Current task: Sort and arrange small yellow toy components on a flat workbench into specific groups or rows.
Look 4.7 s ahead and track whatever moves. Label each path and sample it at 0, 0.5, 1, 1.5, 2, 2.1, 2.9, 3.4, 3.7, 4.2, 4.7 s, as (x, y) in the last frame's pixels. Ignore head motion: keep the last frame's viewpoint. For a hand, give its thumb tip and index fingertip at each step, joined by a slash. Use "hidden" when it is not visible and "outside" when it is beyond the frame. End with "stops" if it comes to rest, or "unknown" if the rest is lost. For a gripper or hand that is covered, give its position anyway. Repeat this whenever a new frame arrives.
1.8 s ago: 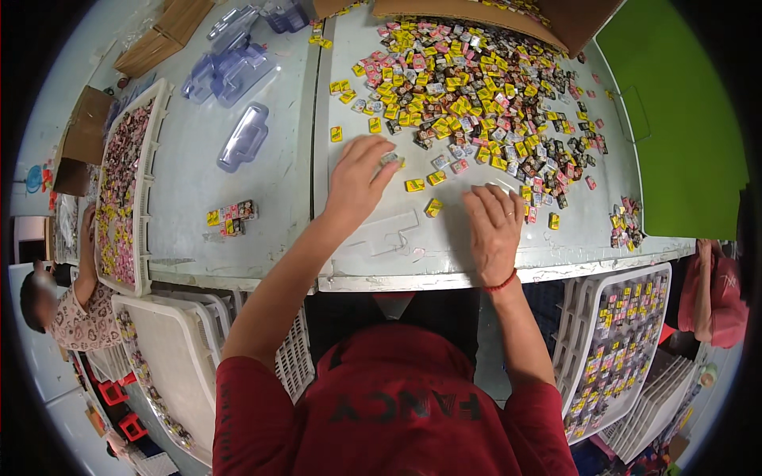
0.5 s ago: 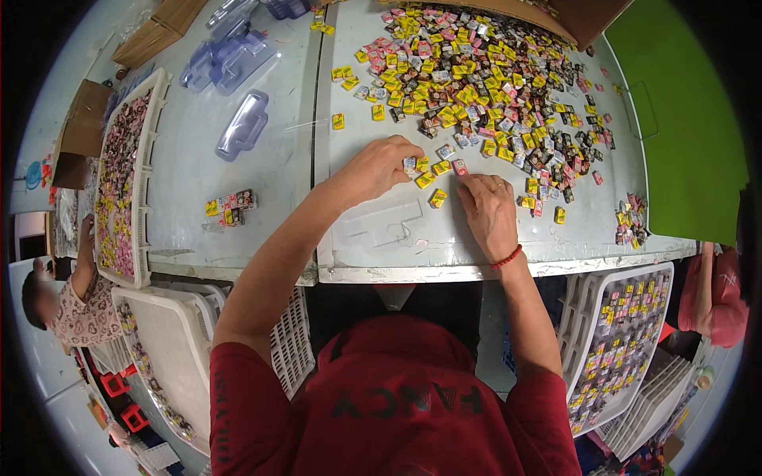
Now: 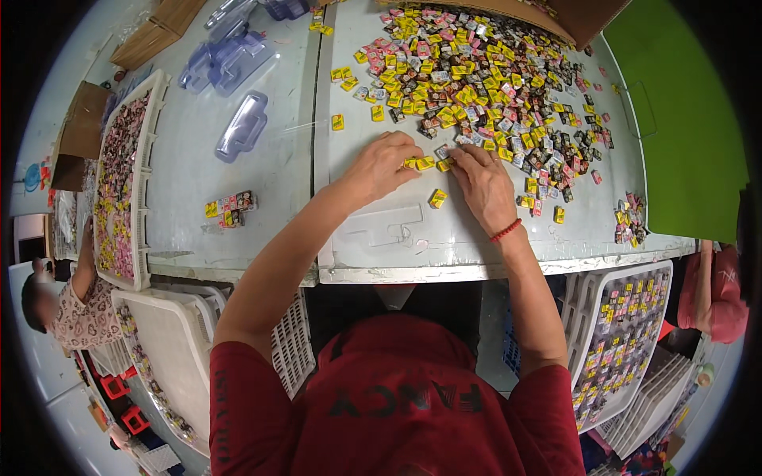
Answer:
grey toy tile: (442, 152) (442, 152) (447, 148) hidden hidden hidden (426, 160) (426, 161) (427, 157) (425, 160) (423, 163)
left hand: (412, 181)/(420, 155) (416, 178)/(422, 151) (425, 172)/(426, 149) (410, 180)/(408, 151) (427, 144)/(425, 122) (424, 144)/(424, 125) (384, 185)/(386, 159) (388, 180)/(392, 154) (390, 180)/(393, 153) (432, 169)/(432, 141) (411, 176)/(407, 151)
right hand: (456, 168)/(455, 151) (462, 176)/(467, 158) (451, 156)/(454, 139) (432, 159)/(437, 157) (446, 137)/(444, 121) (450, 139)/(451, 125) (444, 124)/(430, 109) (444, 162)/(436, 144) (443, 165)/(437, 147) (462, 163)/(467, 146) (451, 118)/(453, 110)

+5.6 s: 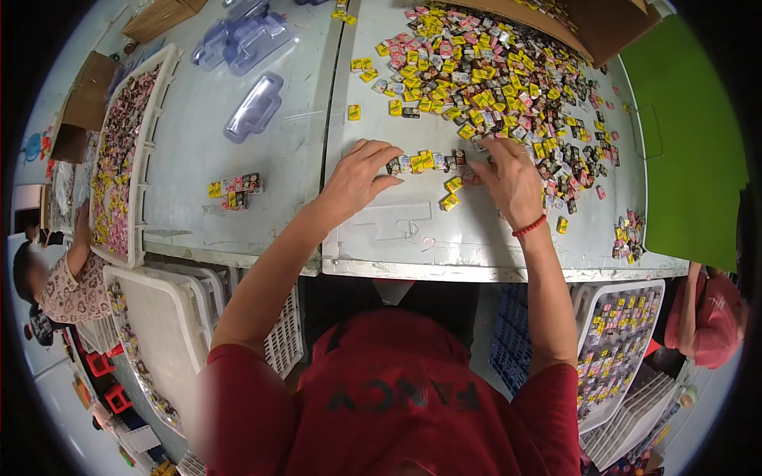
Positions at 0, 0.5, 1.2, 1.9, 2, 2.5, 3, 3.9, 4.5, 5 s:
yellow toy tile: (417, 164) (415, 163) (419, 158) (411, 161) (409, 163) (410, 167) (408, 166) (406, 164) (408, 163) (387, 208)
yellow toy tile: (426, 159) (426, 158) (429, 148) (420, 154) (418, 156) (417, 166) (417, 167) (417, 165) (419, 164) (398, 208)
white toy tile: (405, 164) (404, 164) (407, 161) hidden hidden hidden hidden (394, 163) (396, 166) (375, 213)
grey toy tile: (438, 161) (438, 160) (435, 167) (426, 168) (425, 169) (427, 172) (429, 162) (427, 162) (430, 164) (409, 208)
black toy tile: (449, 163) (450, 159) (448, 164) (443, 167) (441, 167) (440, 170) (449, 167) (439, 166) (438, 167) (417, 210)
left hand: (394, 179)/(398, 153) (398, 178)/(401, 153) (416, 178)/(419, 144) (421, 179)/(432, 144) (419, 181)/(429, 146) (418, 179)/(423, 152) (428, 174)/(435, 146) (388, 181)/(390, 148) (393, 179)/(399, 155) (375, 222)/(378, 204)
right hand: (479, 160)/(488, 140) (456, 167)/(452, 144) (445, 177)/(448, 146) (442, 178)/(443, 151) (442, 179)/(441, 152) (441, 182)/(441, 155) (450, 174)/(453, 154) (441, 177)/(438, 149) (441, 175)/(434, 151) (423, 217)/(413, 193)

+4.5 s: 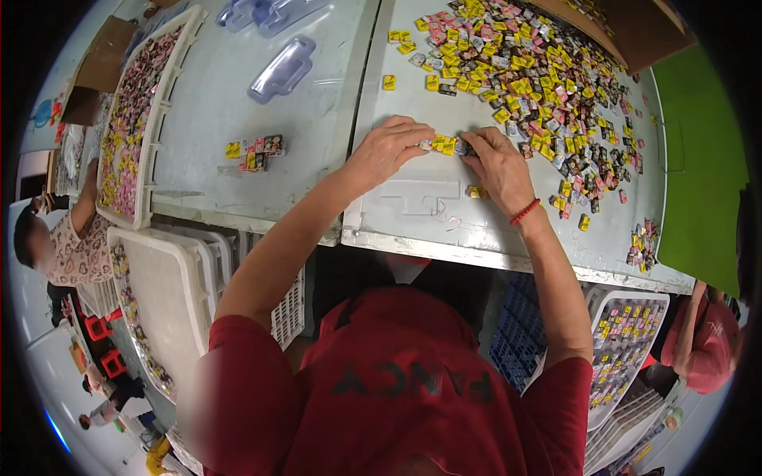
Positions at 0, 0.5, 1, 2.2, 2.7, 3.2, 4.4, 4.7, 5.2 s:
yellow toy tile: (438, 143) (413, 186) stops
yellow toy tile: (449, 145) (423, 187) stops
white toy tile: (426, 144) (401, 190) hidden (395, 187) stops
grey toy tile: (460, 146) (435, 188) stops
black toy tile: (469, 150) (444, 190) hidden (444, 186) stops
left hand: (421, 157)/(430, 134) (399, 198)/(405, 180) (398, 198)/(400, 183) (397, 218)/(390, 173) (440, 220)/(445, 175) (436, 228)/(448, 179) (430, 249)/(448, 194) (431, 246)/(445, 197) (439, 214)/(441, 181)
right hand: (470, 159)/(466, 134) (448, 198)/(442, 173) (441, 205)/(445, 184) (468, 200)/(481, 175) (459, 194)/(463, 180) (514, 158)/(518, 154) (472, 40)/(475, 30) (489, 47)/(486, 37) (473, 163)/(470, 160)

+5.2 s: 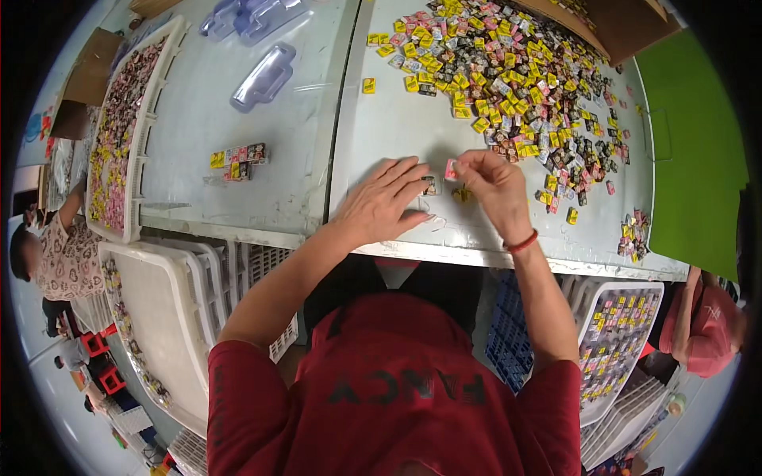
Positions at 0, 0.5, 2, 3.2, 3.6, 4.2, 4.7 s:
pink toy tile: (451, 169) (435, 190) stops
yellow toy tile: hidden hidden hidden (402, 125) (409, 139) stops
black toy tile: hidden hidden hidden (443, 126) (440, 139) (443, 140) (433, 140)
left hand: (425, 217)/(425, 184) (423, 220)/(422, 188) (469, 50)/(453, 10) (401, 133)/(398, 108) (405, 148)/(408, 128) (396, 155)/(390, 135) (397, 150)/(386, 132)
right hand: (457, 165)/(454, 161) (444, 187)/(446, 183) (457, 7)/(462, 0) (468, 131)/(468, 110) (451, 149)/(446, 134) (446, 153)/(450, 131) (442, 116)/(443, 103)

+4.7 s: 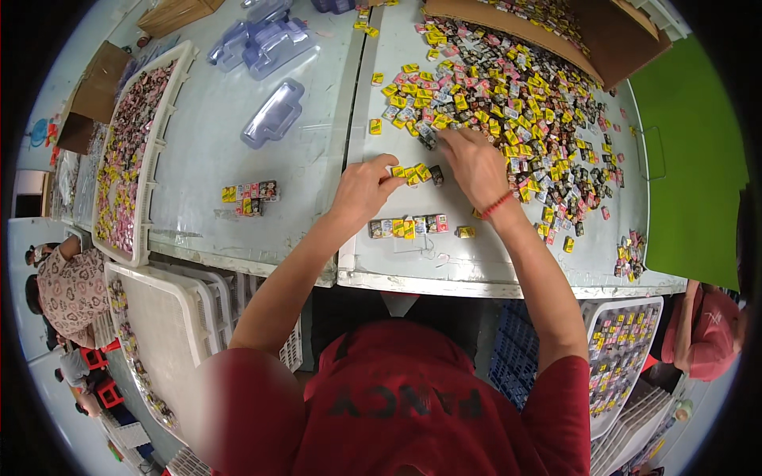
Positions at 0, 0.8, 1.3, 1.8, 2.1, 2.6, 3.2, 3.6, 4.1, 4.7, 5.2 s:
black toy tile: (429, 138) (450, 184) (460, 175) (456, 174) (463, 173) (439, 177) stops
left hand: (403, 184)/(393, 166) (405, 194)/(409, 164) (405, 183)/(404, 165) (418, 189)/(418, 157) (442, 193)/(450, 162) (425, 188)/(429, 163) (460, 146)/(462, 137) (470, 142)/(471, 134) (457, 147)/(458, 140) (462, 140)/(461, 132) (377, 188)/(373, 179)
right hand: (446, 150)/(447, 137) (454, 196)/(458, 177) (455, 181)/(463, 167) (449, 183)/(454, 163) (460, 183)/(465, 163) (453, 174)/(455, 159) (458, 170)/(462, 161) (466, 174)/(472, 165) (477, 173)/(480, 167) (479, 170)/(480, 164) (442, 152)/(448, 141)

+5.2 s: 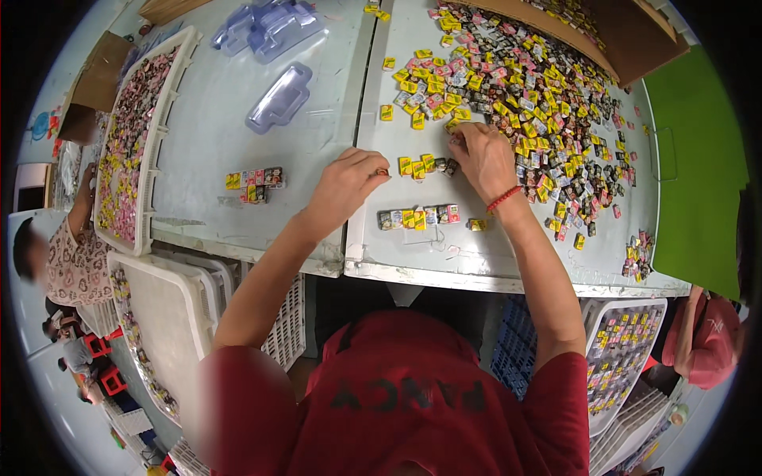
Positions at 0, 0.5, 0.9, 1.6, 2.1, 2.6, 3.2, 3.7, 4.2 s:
black toy tile: (450, 167) (450, 167) (450, 167) (450, 167) (469, 175) (454, 170) stops
left hand: (386, 178)/(383, 168) (432, 180)/(432, 151) (439, 172)/(440, 162) (437, 175)/(438, 157) (460, 185)/(468, 159) (432, 218)/(442, 197) (384, 186)/(383, 162) (404, 182)/(407, 158) (401, 185)/(403, 161)
right hand: (454, 142)/(460, 131) (471, 181)/(473, 169) (469, 182)/(473, 169) (472, 182)/(474, 168) (473, 188)/(471, 182) (611, 232)/(614, 226) (532, 201)/(535, 188) (499, 180)/(499, 168) (472, 181)/(478, 165)

